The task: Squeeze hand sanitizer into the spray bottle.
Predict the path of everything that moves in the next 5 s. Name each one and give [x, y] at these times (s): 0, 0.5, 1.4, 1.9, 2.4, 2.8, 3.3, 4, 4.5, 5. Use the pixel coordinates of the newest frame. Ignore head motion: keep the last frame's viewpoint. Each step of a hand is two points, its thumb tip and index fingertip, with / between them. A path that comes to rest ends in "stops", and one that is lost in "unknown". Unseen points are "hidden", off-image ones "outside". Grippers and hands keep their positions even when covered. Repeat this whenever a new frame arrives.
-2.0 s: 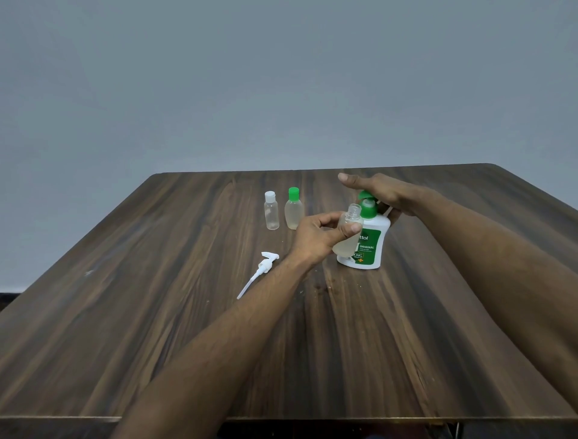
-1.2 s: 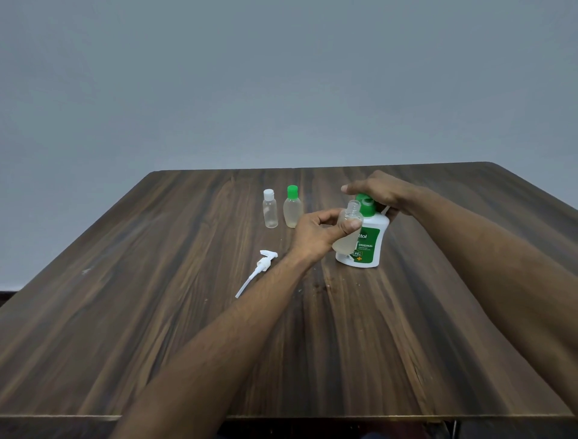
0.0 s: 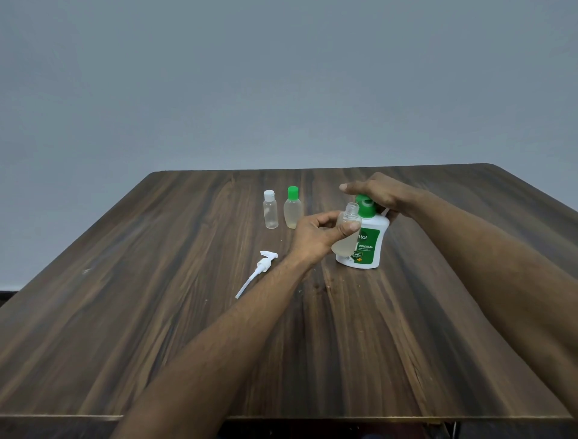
right hand: [340, 186]/[356, 207] [340, 187]/[355, 206] [338, 183]/[353, 203] [326, 171]/[346, 207] [328, 173]/[347, 201] [330, 176]/[344, 202] [327, 177]/[346, 202] [329, 177]/[346, 203] [328, 180]/[346, 202] [325, 176]/[345, 202]

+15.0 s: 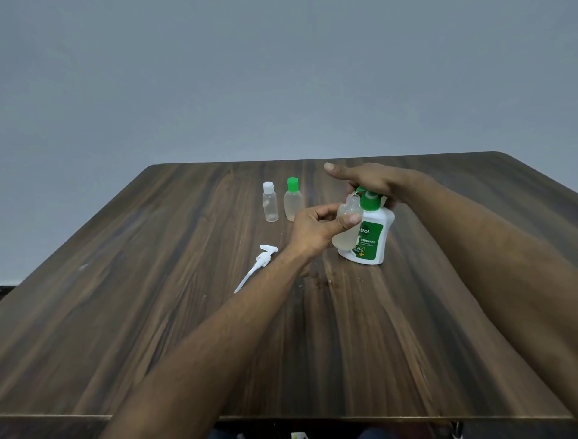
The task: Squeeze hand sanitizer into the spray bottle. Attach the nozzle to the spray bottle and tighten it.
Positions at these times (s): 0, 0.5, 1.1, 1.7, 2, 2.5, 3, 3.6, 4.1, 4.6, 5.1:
clear plastic spray bottle: [347, 224] [348, 224] [349, 225] [348, 225] [348, 225] [272, 244] [206, 263] [247, 263] [262, 261] [265, 263] [276, 270]
white pump nozzle with tube: [263, 259] [263, 259] [263, 259] [263, 259] [263, 259] [261, 261] [260, 263] [272, 172] [272, 193] [270, 230] [278, 233]
left hand: [357, 218]/[355, 211] [357, 217]/[354, 211] [358, 217]/[355, 211] [357, 218]/[354, 211] [357, 217]/[354, 210] [281, 238]/[278, 228] [215, 254]/[213, 246] [257, 255]/[253, 248] [272, 252]/[269, 243] [280, 254]/[274, 245] [288, 261]/[284, 246]
right hand: [321, 167]/[349, 198] [325, 160]/[349, 195] [327, 162]/[348, 198] [325, 161]/[349, 197] [325, 160]/[348, 196] [309, 176]/[320, 187] [254, 252]/[268, 251] [273, 170]/[274, 151] [271, 194]/[268, 174] [270, 235]/[267, 205] [264, 241]/[274, 232]

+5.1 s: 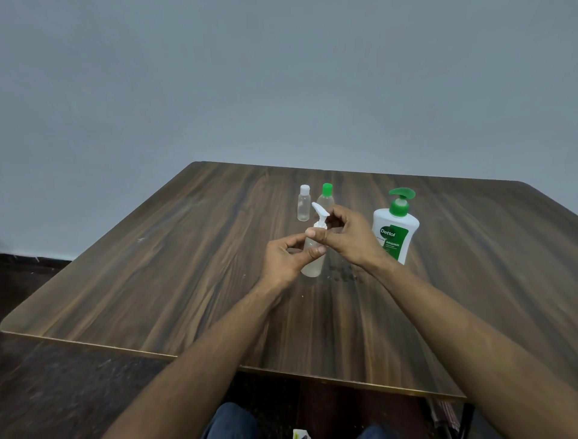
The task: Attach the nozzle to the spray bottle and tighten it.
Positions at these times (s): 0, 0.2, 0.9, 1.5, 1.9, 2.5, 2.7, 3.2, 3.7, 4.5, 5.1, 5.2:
clear plastic spray bottle: [313, 256] [314, 257] [321, 255] [318, 254] [320, 253] [321, 254] [317, 251] [321, 247] [315, 247] [257, 218] [256, 205] [256, 205]
white pump nozzle with tube: [320, 224] [319, 226] [325, 222] [322, 223] [324, 221] [325, 222] [319, 222] [318, 215] [311, 215] [254, 192] [255, 183] [255, 183]
left hand: [326, 249]/[321, 238] [327, 248]/[321, 240] [334, 243]/[328, 231] [328, 247]/[323, 234] [334, 244]/[328, 233] [332, 244]/[325, 229] [328, 242]/[321, 231] [324, 223]/[318, 218] [324, 221]/[316, 229] [261, 201]/[259, 202] [260, 190]/[254, 192] [260, 191]/[254, 191]
right hand: [307, 230]/[314, 225] [317, 235]/[312, 224] [311, 233]/[325, 232] [313, 234]/[322, 227] [316, 230]/[325, 229] [317, 232]/[317, 228] [320, 233]/[316, 222] [306, 256]/[320, 246] [302, 257]/[316, 244] [280, 232]/[289, 212] [319, 220]/[325, 217] [322, 216]/[335, 208]

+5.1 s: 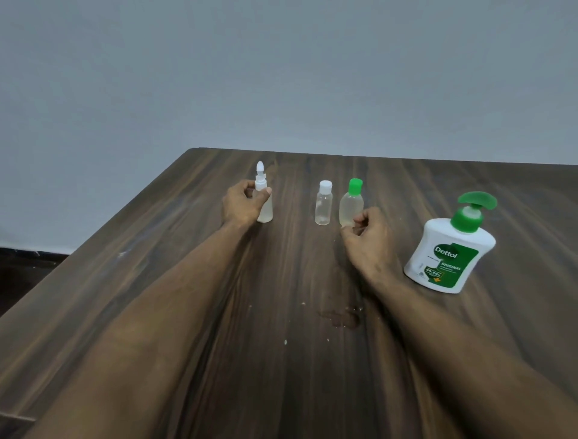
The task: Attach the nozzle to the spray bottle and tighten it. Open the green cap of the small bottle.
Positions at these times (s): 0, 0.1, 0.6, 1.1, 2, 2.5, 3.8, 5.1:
clear plastic spray bottle: [264, 206] [263, 206] [277, 226] [278, 228] [281, 222] [289, 223] [294, 233] [294, 233]
white pump nozzle with tube: [261, 180] [261, 180] [277, 199] [277, 200] [279, 195] [288, 198] [293, 204] [293, 204]
small bottle with green cap: [351, 205] [351, 205] [353, 206] [341, 241] [356, 245] [355, 243] [389, 292] [400, 298]
left hand: [268, 188]/[261, 189] [268, 190]/[261, 188] [283, 212]/[280, 205] [270, 237]/[273, 241] [293, 212]/[275, 209] [297, 220]/[292, 205] [370, 257]/[378, 237] [380, 285]/[383, 264]
right hand: [345, 228]/[354, 224] [348, 223]/[366, 210] [341, 205]/[352, 204] [323, 242]/[339, 240] [339, 247]/[353, 245] [341, 245]/[355, 243] [368, 284]/[386, 288] [383, 301]/[400, 299]

